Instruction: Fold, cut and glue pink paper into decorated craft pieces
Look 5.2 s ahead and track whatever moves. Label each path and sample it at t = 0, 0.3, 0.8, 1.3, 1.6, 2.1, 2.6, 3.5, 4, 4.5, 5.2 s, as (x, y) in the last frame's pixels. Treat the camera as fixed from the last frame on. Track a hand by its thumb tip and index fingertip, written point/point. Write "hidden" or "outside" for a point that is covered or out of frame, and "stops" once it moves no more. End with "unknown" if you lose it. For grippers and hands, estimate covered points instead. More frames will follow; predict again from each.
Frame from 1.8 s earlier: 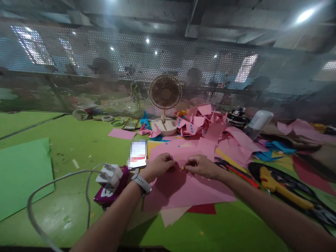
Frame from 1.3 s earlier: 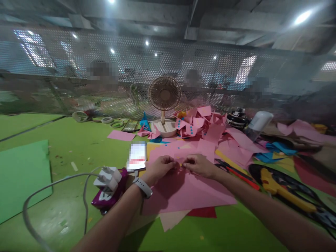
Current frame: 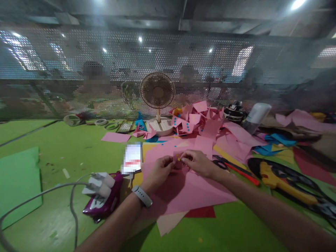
small yellow paper dot: (179, 159) (180, 160) (180, 160) (178, 157) (177, 156) (179, 150) (181, 152) hidden hidden hidden hidden
left hand: (180, 162)/(180, 163) (180, 163)/(181, 164) (181, 164)/(181, 167) (180, 164)/(181, 169) (178, 161)/(178, 166) (175, 157)/(174, 162) (176, 158)/(172, 166) (174, 157)/(172, 164) (162, 149)/(169, 161) (172, 156)/(169, 162) (175, 158)/(173, 162)
right hand: (183, 159)/(181, 162) (184, 160)/(181, 162) (183, 161)/(181, 164) (183, 162)/(182, 164) (184, 156)/(191, 163) (181, 155)/(185, 163) (179, 161)/(184, 166) (177, 166)/(183, 171) (179, 161)/(185, 168) (196, 136)/(197, 148) (285, 161)/(284, 155)

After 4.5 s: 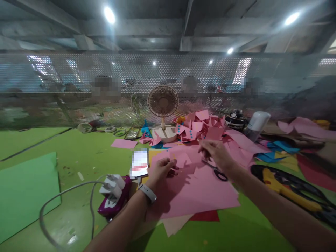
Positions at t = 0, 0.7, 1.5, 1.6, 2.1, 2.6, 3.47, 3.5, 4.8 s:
yellow hot glue gun: (278, 187) (278, 187) (289, 178) (282, 173) (216, 155) (193, 156) (182, 155) (183, 154) (184, 161)
left hand: (178, 160)/(175, 166) (181, 162)/(178, 166) (182, 165)/(179, 171) (182, 166)/(179, 172) (182, 166)/(178, 173) (192, 169)/(192, 161) (185, 163)/(183, 156) (185, 163)/(183, 156) (191, 171)/(193, 167)
right hand: (199, 141)/(200, 153) (285, 166)/(283, 160) (291, 187)/(295, 175) (278, 182)/(285, 172) (211, 165)/(210, 165) (195, 172)/(194, 173) (208, 155)/(199, 161) (209, 154)/(200, 162) (205, 160)/(198, 168)

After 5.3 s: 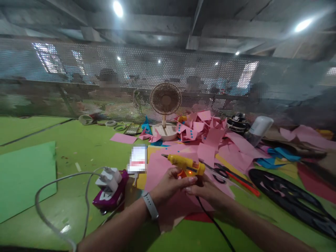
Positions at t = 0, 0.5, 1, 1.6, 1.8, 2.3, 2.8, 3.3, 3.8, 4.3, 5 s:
yellow hot glue gun: (188, 168) (212, 153) (203, 159) (197, 163) stops
folded pink paper piece: (189, 153) (183, 159) (182, 158) (182, 152) stops
left hand: (195, 180)/(197, 173) (166, 161)/(165, 161) (171, 157)/(168, 158) (172, 154)/(171, 155) stops
right hand: (187, 191)/(183, 179) (204, 157)/(204, 159) (194, 165)/(193, 164) (191, 170)/(190, 168) (191, 173)/(189, 165) (191, 173)/(189, 165) (194, 172)/(196, 165) (193, 173)/(193, 168) (195, 173)/(194, 167) (193, 172)/(189, 165) (196, 174)/(188, 171)

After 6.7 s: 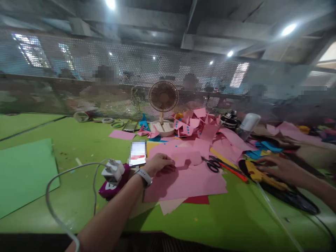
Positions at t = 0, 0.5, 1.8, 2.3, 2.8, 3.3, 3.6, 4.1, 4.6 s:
folded pink paper piece: (185, 159) (183, 159) (182, 156) (181, 153) (181, 159) stops
small yellow paper dot: hidden hidden (178, 143) (180, 151) (178, 156) (177, 156) stops
left hand: (177, 161)/(174, 164) (176, 163)/(173, 164) (174, 160)/(172, 160) (172, 149)/(171, 154) (165, 162)/(166, 161) (164, 163)/(166, 163) (165, 162)/(166, 161) (165, 163)/(167, 163) (171, 154)/(172, 155)
right hand: (256, 167)/(254, 164) (174, 144)/(173, 144) (178, 142)/(179, 144) (181, 149)/(181, 151) (180, 155)/(180, 156) (178, 155)/(178, 157) (177, 155)/(177, 158) stops

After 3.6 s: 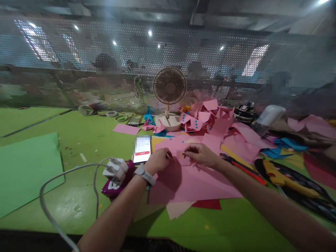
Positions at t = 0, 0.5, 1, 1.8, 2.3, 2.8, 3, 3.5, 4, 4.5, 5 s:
left hand: (170, 160)/(172, 158) (171, 161)/(173, 161) (178, 152)/(179, 153) (182, 153)/(181, 157) (181, 151)/(180, 155) (181, 151)/(182, 155) (181, 152)/(182, 155) (182, 150)/(181, 154) (180, 151)/(181, 155) (182, 155)/(182, 157) (181, 157)/(182, 159)

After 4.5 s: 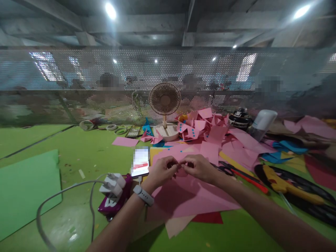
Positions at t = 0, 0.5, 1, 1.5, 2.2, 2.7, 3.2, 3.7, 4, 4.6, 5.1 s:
folded pink paper piece: (186, 171) (186, 171) (186, 171) (186, 171) (186, 171) (187, 167) (188, 163) stops
small yellow paper dot: (179, 165) (180, 167) (181, 165) (181, 166) (184, 163) (187, 168) (185, 168) (184, 168) (184, 168) (184, 168) hidden
left hand: (180, 166)/(180, 168) (179, 168)/(180, 170) (178, 167)/(180, 168) (179, 167)/(180, 169) (173, 162)/(174, 167) (177, 169)/(177, 170) (181, 167)/(179, 163) (183, 166)/(180, 162) (183, 166)/(180, 161) (184, 167)/(180, 161) (184, 169)/(179, 160)
right hand: (184, 166)/(179, 168) (183, 167)/(181, 170) (183, 164)/(182, 167) (183, 165)/(183, 166) (185, 164)/(185, 165) (187, 170)/(188, 171) (188, 169)/(187, 171) (187, 169)/(187, 171) (187, 169)/(186, 171) (187, 169)/(186, 172) (187, 170)/(189, 173)

